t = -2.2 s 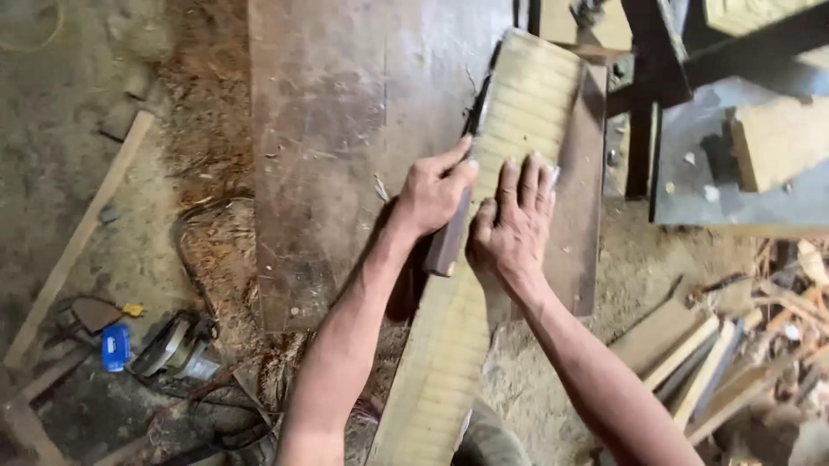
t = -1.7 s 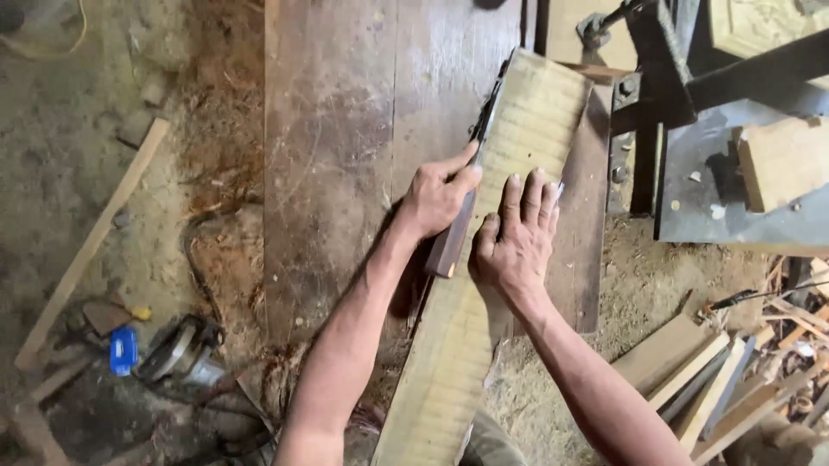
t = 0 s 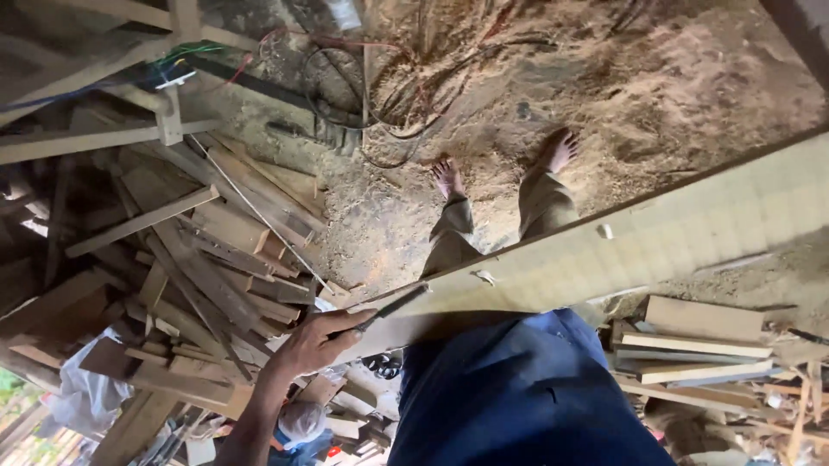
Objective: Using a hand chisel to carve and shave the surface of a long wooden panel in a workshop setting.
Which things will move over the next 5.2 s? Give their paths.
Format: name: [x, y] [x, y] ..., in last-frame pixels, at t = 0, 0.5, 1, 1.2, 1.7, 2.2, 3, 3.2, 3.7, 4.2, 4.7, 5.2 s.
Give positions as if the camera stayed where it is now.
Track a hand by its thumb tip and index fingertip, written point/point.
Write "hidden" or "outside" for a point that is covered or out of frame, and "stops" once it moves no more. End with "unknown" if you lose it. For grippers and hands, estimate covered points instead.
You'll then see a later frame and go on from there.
long pale wooden panel: [674, 233] [682, 227] [671, 241] [619, 253] [494, 316] [405, 373] [436, 344] [441, 337] [407, 353] [400, 356] [416, 342] [371, 362]
wooden-handled chisel: [356, 325] [310, 304] [301, 308] [299, 298] [313, 326] [253, 346] [266, 371] [274, 361] [241, 350] [231, 354] [229, 348] [229, 362]
left hand: [356, 335]/[372, 320] [326, 314]/[319, 291] [318, 308]/[309, 315] [320, 300]/[321, 293] [326, 325]/[322, 328] [258, 358]/[262, 337] [258, 378]/[278, 360] [266, 366]/[282, 350] [240, 361]/[251, 345] [226, 364]/[238, 349] [224, 358]/[236, 338] [215, 377]/[237, 349]

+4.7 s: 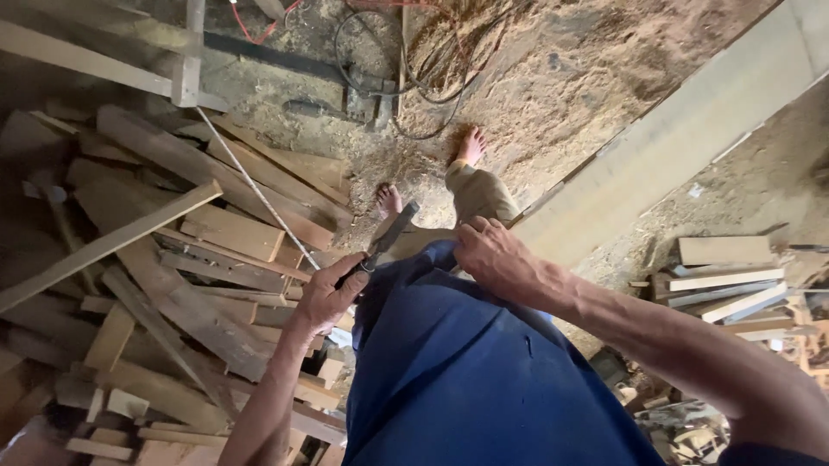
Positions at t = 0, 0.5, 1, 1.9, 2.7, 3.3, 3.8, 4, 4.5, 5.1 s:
long pale wooden panel: [700, 110] [684, 115] [701, 125] [677, 147] [682, 145] [697, 145] [676, 148] [674, 149] [690, 139] [689, 131]
wooden-handled chisel: [363, 264] [368, 280] [272, 319] [399, 320] [412, 321] [401, 334] [408, 318] [422, 310] [412, 317] [424, 296]
left hand: [363, 272]/[365, 254] [361, 293]/[365, 272] [278, 326]/[273, 320] [391, 329]/[408, 307] [407, 330]/[422, 310] [388, 350]/[401, 323] [397, 330]/[415, 307] [422, 311]/[439, 292] [402, 327]/[421, 306] [411, 310]/[429, 292]
right hand: [462, 257]/[469, 256] [605, 218]/[659, 203] [553, 250]/[534, 276] [562, 241]/[545, 257] [571, 247]/[553, 261] [569, 255]/[548, 259] [564, 252]/[550, 263] [567, 251]/[549, 260] [568, 250]/[551, 265] [567, 246]/[552, 267]

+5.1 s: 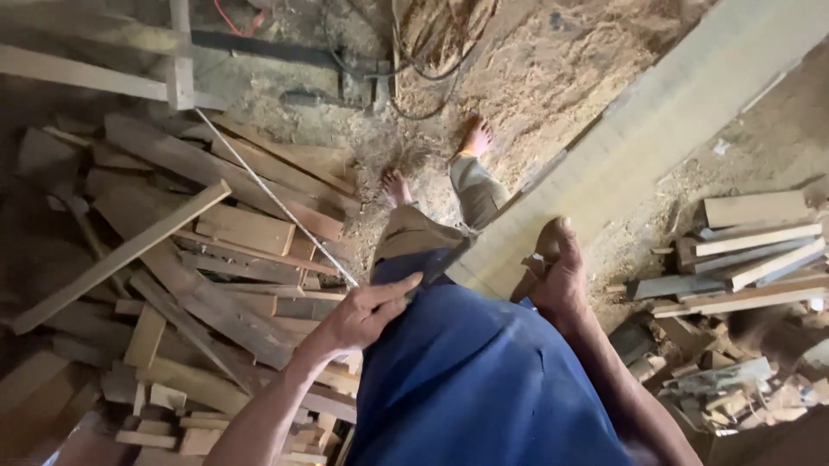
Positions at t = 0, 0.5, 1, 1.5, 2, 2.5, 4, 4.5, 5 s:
long pale wooden panel: [686, 84] [686, 84] [693, 75] [702, 76] [716, 77] [709, 81] [726, 72] [695, 82] [709, 82]
wooden-handled chisel: [417, 285] [438, 265] [445, 245] [462, 233] [464, 231] [467, 223] [518, 196] [518, 189] [540, 177]
left hand: [405, 300]/[422, 280] [431, 270]/[449, 252] [441, 254]/[455, 235] [454, 241]/[469, 220] [451, 238]/[466, 224] [464, 222]/[473, 208] [508, 204]/[529, 186] [511, 198]/[523, 178] [526, 191]/[548, 170]
right hand: [564, 220]/[551, 243] [561, 223]/[547, 245] [561, 226]/[552, 249] [562, 235]/[556, 240] [554, 235]/[550, 241] [551, 225]/[539, 244] [546, 238]/[539, 264] [537, 245]/[533, 264] [542, 240]/[538, 263]

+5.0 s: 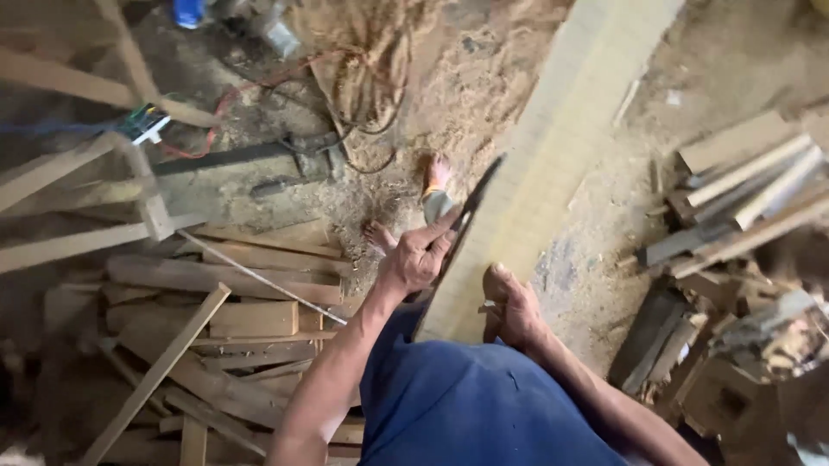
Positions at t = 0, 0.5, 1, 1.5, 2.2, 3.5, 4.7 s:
long pale wooden panel: [589, 84] [579, 83] [591, 87] [570, 94] [564, 106] [582, 63] [604, 61]
wooden-handled chisel: [457, 225] [462, 214] [480, 187] [433, 252] [450, 241] [477, 172] [507, 145]
left hand: [449, 242]/[463, 217] [451, 219]/[464, 210] [464, 207]/[477, 182] [431, 272]/[439, 249] [442, 251]/[455, 223] [473, 179]/[481, 150] [508, 120]/[511, 111]
right hand: [497, 267]/[505, 288] [492, 273]/[496, 288] [492, 271]/[495, 286] [491, 275]/[499, 278] [485, 264]/[496, 270] [485, 273]/[479, 271] [494, 282]/[495, 286]

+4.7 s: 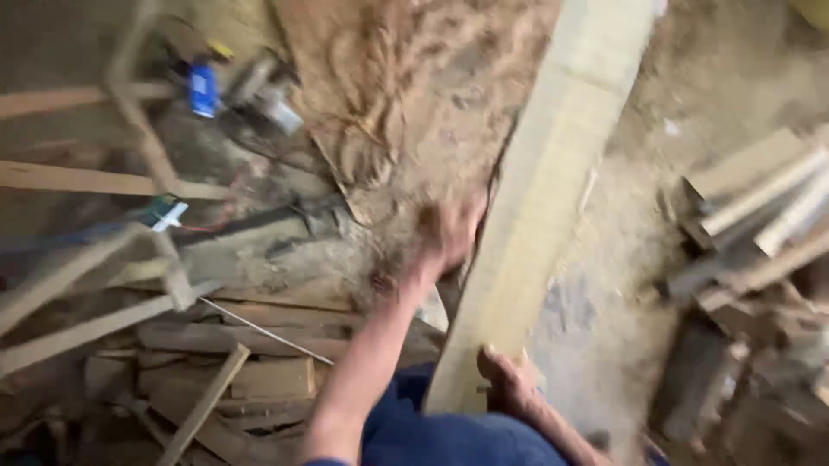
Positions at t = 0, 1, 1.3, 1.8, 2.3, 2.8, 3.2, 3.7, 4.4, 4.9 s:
long pale wooden panel: [570, 129] [558, 136] [546, 136] [539, 138] [541, 137] [533, 135] [539, 130] [525, 144] [536, 132] [537, 136]
wooden-handled chisel: [479, 220] [478, 201] [447, 241] [445, 233] [445, 235] [449, 211] [447, 213] [459, 184] [490, 117] [448, 210]
left hand: [476, 198]/[481, 187] [473, 213]/[479, 183] [450, 260]/[450, 232] [444, 253]/[448, 225] [444, 243]/[446, 217] [442, 236]/[451, 204] [443, 230]/[454, 199] [458, 194]/[466, 164] [494, 136]/[492, 103] [451, 214]/[457, 193]
right hand: [484, 348]/[488, 350] [482, 342]/[480, 329] [474, 341]/[469, 340] [467, 339]/[470, 344] [462, 337]/[461, 335] [459, 332]/[463, 339] [460, 334]/[465, 336] [466, 340]/[461, 329] [471, 338]/[468, 329] [468, 332]/[470, 330]

